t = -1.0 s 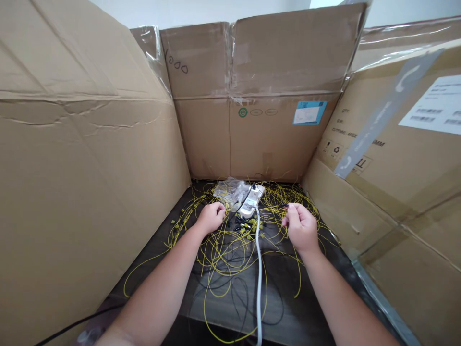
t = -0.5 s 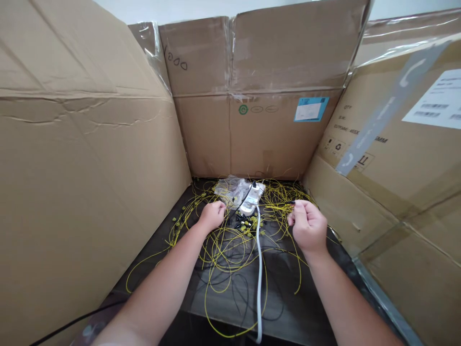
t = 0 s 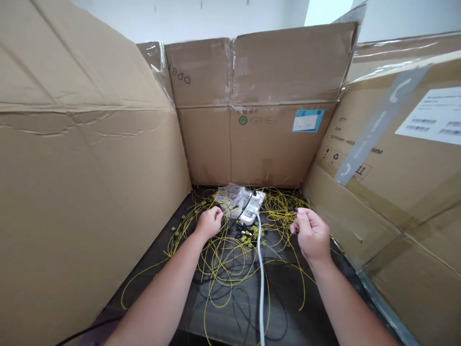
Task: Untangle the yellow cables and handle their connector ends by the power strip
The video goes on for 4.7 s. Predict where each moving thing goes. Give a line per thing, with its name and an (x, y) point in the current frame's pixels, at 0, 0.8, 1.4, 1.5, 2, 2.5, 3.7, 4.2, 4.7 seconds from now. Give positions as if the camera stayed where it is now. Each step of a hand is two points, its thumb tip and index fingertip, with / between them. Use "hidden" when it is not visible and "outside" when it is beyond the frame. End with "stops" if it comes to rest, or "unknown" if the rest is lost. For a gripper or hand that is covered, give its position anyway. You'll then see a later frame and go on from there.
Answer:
thin yellow cable: (285, 213) (281, 221) (273, 215) hidden hidden hidden hidden hidden hidden
thin yellow cable: hidden hidden hidden hidden (221, 216) (223, 215) (230, 207) stops
left hand: (222, 214)/(223, 217) (222, 208)/(221, 213) (222, 208)/(221, 212) (222, 208)/(222, 212) (221, 207)/(222, 211) (220, 207)/(221, 212) (224, 210)/(228, 210) (225, 214)/(229, 218) (229, 212)/(233, 210)
right hand: (298, 211)/(293, 216) (284, 214)/(287, 227) (275, 217)/(282, 224) (273, 216)/(279, 222) (251, 208)/(253, 210) (250, 209)/(248, 211) (235, 206)/(242, 215) (237, 204)/(243, 213) (232, 207)/(236, 214)

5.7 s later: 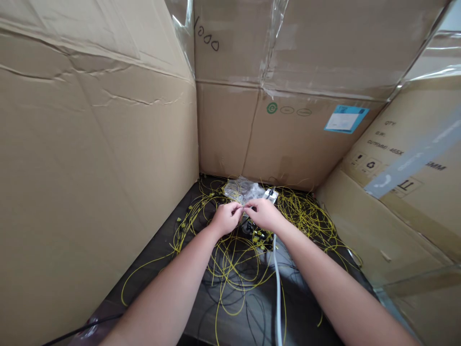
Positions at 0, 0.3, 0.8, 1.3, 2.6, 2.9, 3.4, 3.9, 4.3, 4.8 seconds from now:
thin yellow cable: (243, 210) (242, 209) (243, 209) (242, 208) hidden (343, 182) (321, 215) hidden hidden hidden
thin yellow cable: hidden hidden hidden hidden hidden hidden (240, 208) (297, 234) (307, 246) (303, 244)
left hand: (242, 209)/(244, 216) (242, 210)/(243, 218) (242, 210)/(242, 219) (240, 209)/(244, 214) (239, 207)/(239, 214) (239, 207)/(239, 213) (239, 205)/(236, 206) (297, 231)/(301, 229) (307, 244)/(308, 249) (308, 243)/(305, 247)

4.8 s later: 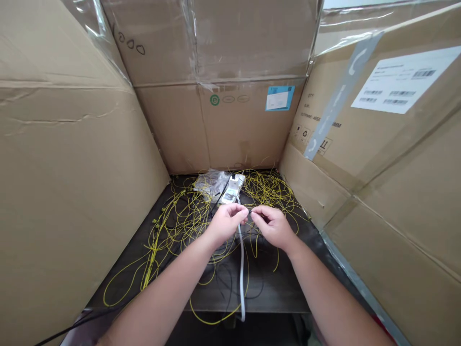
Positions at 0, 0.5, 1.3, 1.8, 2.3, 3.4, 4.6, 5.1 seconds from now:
thin yellow cable: (250, 213) (260, 200) (279, 195) (270, 194) hidden hidden hidden hidden
yellow cable with connector: hidden hidden hidden hidden hidden hidden (241, 152) (238, 214)
left hand: (250, 212)/(252, 216) (238, 203)/(239, 208) (228, 207)/(229, 208) (233, 210)/(230, 214) (226, 217)/(226, 203) (213, 199)/(214, 194) (243, 155)/(243, 158) (237, 215)/(240, 221)
right hand: (253, 216)/(249, 218) (273, 199)/(272, 201) (295, 186)/(291, 187) (273, 203)/(273, 187) (258, 219)/(259, 205) (267, 221)/(257, 201) (256, 216)/(255, 198) (242, 219)/(236, 217)

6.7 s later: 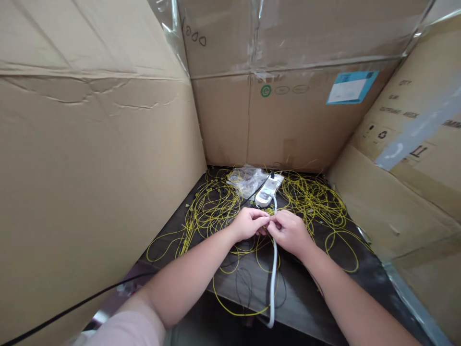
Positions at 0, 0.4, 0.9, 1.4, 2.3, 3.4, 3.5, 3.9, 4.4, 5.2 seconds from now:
yellow cable with connector: (269, 220) (299, 206) (302, 215) hidden hidden hidden hidden hidden hidden hidden
yellow cable with connector: hidden hidden hidden (270, 221) (267, 211) (339, 185) (341, 174) (353, 144) (376, 150) (270, 213)
left hand: (272, 219)/(273, 222) (264, 210)/(265, 215) (267, 216)/(270, 219) (270, 219)/(273, 219) (264, 213)/(268, 211) (256, 204)/(260, 204) (255, 203)/(260, 202) (257, 207)/(258, 198) (248, 197)/(250, 198) (259, 208)/(259, 210)
right hand: (271, 222)/(272, 229) (324, 206)/(320, 208) (315, 199)/(316, 211) (271, 225)/(267, 223) (270, 218)/(263, 209) (379, 179)/(372, 187) (384, 162)/(375, 171) (409, 117)/(392, 133) outside/(448, 138) (278, 219)/(285, 229)

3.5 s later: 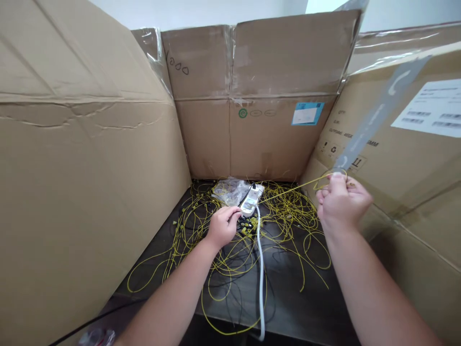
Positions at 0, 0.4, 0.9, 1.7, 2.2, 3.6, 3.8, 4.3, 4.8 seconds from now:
yellow cable with connector: (306, 184) (310, 160) (325, 165) (254, 223) (258, 224) (254, 225) (255, 226) (255, 225) (259, 232)
left hand: (240, 214)/(244, 213) (242, 218)/(242, 210) (233, 209)/(235, 209) (243, 219)/(244, 221) (251, 224)/(254, 218) (251, 221)/(254, 223) (253, 223)/(256, 225) (254, 223)/(255, 229) (260, 235)/(265, 235)
right hand: (333, 173)/(329, 180) (341, 142)/(333, 152) (373, 149)/(365, 156) (261, 227)/(269, 237) (264, 227)/(270, 237) (257, 228)/(258, 238) (254, 229)/(258, 239) (256, 229)/(261, 236) (262, 237)/(268, 243)

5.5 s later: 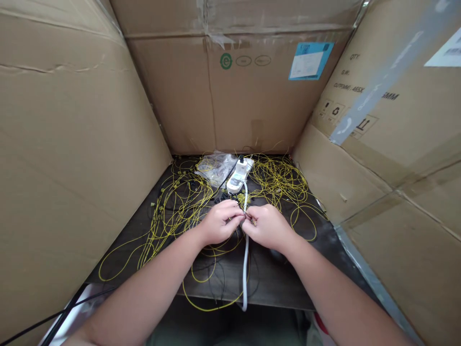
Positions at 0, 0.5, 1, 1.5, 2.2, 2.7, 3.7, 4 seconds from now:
yellow cable with connector: (244, 215) (244, 214) (239, 209) stops
left hand: (244, 219)/(247, 224) (243, 215)/(243, 221) (239, 208)/(235, 219) (238, 208)/(239, 213) stops
right hand: (247, 220)/(252, 226) (247, 219)/(252, 226) (243, 212)/(244, 216) stops

